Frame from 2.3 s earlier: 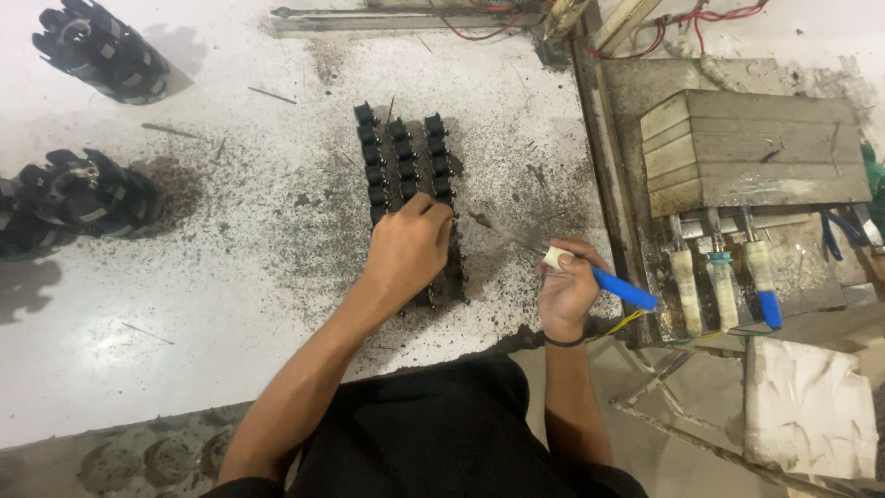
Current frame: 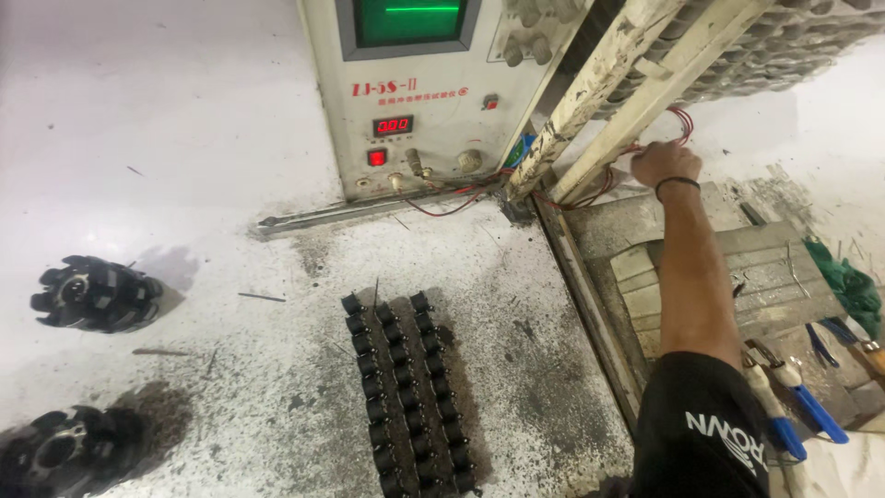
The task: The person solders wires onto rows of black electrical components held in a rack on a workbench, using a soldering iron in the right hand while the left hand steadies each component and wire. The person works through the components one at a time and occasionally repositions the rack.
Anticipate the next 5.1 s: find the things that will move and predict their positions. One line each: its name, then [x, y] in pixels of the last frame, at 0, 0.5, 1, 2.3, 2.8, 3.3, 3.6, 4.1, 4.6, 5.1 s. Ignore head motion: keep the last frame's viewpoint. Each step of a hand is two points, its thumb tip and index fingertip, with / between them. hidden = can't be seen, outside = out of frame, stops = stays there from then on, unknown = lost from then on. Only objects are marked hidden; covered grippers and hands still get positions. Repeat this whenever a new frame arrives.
white test probes with red leads: [647, 152] outside hidden [545, 420] [525, 439] [536, 438] [517, 414] [525, 399] [508, 391] [505, 369]
right hand: [634, 153]/[650, 153] [879, 96]/outside unknown

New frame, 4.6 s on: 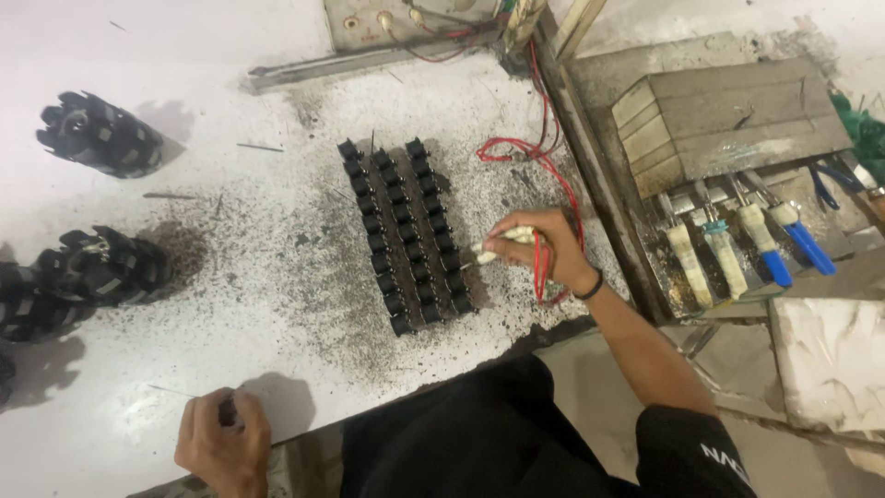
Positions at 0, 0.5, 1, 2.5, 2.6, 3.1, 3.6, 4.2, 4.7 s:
white test probes with red leads: [506, 239] [504, 220] [495, 200] [499, 173] [496, 175] [487, 182] [479, 165] [472, 146] [472, 121]
small coil of solder wire: [228, 412] [228, 408] [238, 399] [269, 370] [267, 373] [234, 394] [241, 402] stops
left hand: [234, 394]/[232, 396] [237, 381]/[234, 390] [254, 370]/[243, 387] [282, 354]/[266, 358] [282, 357]/[267, 360] [248, 371]/[234, 377] [253, 380]/[241, 385] [252, 391]/[244, 393] [254, 384]/[242, 392]
right hand: [494, 245]/[492, 238] [489, 224]/[488, 219] [482, 204]/[482, 200] [486, 176]/[485, 172] [483, 177]/[483, 173] [476, 186]/[474, 180] [463, 171]/[462, 165] [454, 150]/[453, 145] [451, 127]/[454, 122]

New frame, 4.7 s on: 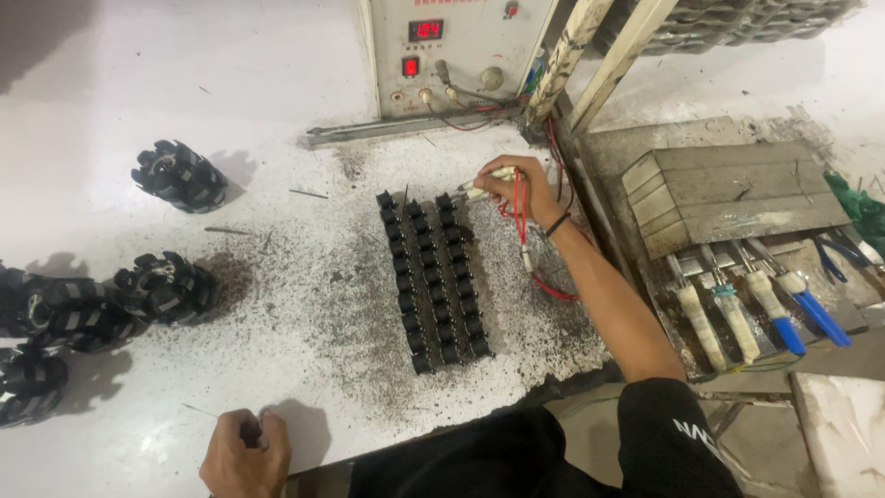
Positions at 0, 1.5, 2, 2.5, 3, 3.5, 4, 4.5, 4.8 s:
white test probes with red leads: [494, 180] [468, 202] [478, 219] [478, 237] [484, 243] [486, 262] [485, 274] [491, 299] [503, 321]
small coil of solder wire: [253, 437] [252, 430] [252, 427] [251, 428] [254, 426] [260, 430] [263, 422] [260, 426] [257, 428]
left hand: [266, 415]/[254, 423] [263, 405]/[261, 405] [264, 402]/[257, 407] [262, 405]/[254, 406] [270, 401]/[259, 410] [283, 398]/[267, 417] [280, 392]/[269, 408] [275, 396]/[266, 413] [274, 399]/[264, 413]
right hand: [475, 184]/[477, 180] [455, 209]/[454, 203] [465, 227]/[466, 219] [466, 246]/[465, 237] [471, 255]/[472, 243] [475, 275]/[477, 261] [473, 285]/[475, 273] [476, 310]/[478, 295] [490, 334]/[492, 316]

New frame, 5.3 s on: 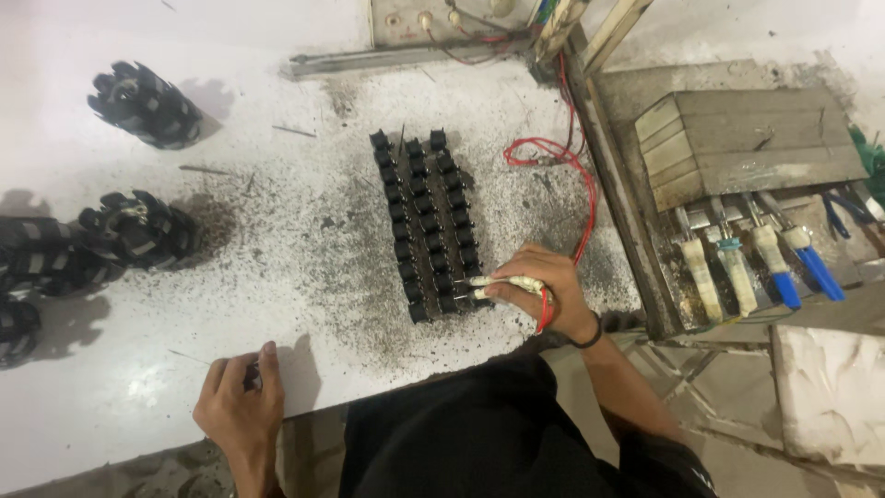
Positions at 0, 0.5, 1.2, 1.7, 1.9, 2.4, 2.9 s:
white test probes with red leads: [505, 284] [504, 301] [478, 287] [471, 292] [470, 293] [472, 272] [471, 268]
right hand: [491, 293]/[496, 277] [487, 315]/[490, 296] [462, 309]/[463, 286] [457, 317]/[458, 294] [456, 313]/[457, 295] [460, 294]/[462, 270] [456, 288]/[460, 266]

